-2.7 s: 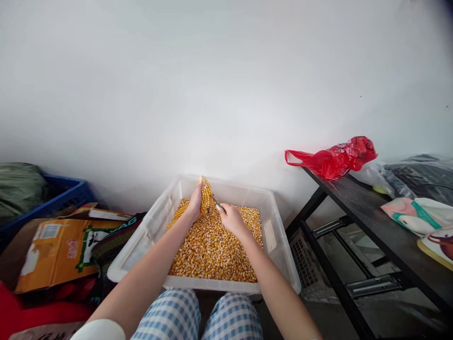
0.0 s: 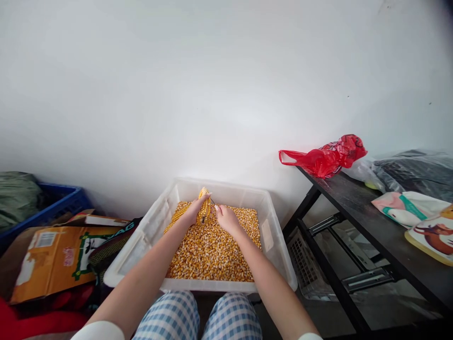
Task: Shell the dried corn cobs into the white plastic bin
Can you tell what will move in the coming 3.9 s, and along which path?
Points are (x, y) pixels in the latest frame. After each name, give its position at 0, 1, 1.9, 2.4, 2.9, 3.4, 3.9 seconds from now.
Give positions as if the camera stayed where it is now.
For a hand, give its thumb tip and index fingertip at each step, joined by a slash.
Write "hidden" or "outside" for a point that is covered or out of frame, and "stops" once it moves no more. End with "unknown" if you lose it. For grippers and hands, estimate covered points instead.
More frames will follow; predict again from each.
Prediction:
yellow dried corn cob: (204, 205) (212, 204) (217, 206) (213, 209) (217, 208) (219, 209) (215, 210)
small metal shelling tool with green handle: (217, 207) (218, 229) stops
right hand: (218, 208)/(217, 213) (221, 201)/(212, 202) (219, 201)/(214, 199) (217, 202)/(211, 199) (221, 197)/(215, 195) (226, 197)/(217, 197) (222, 199)/(214, 199)

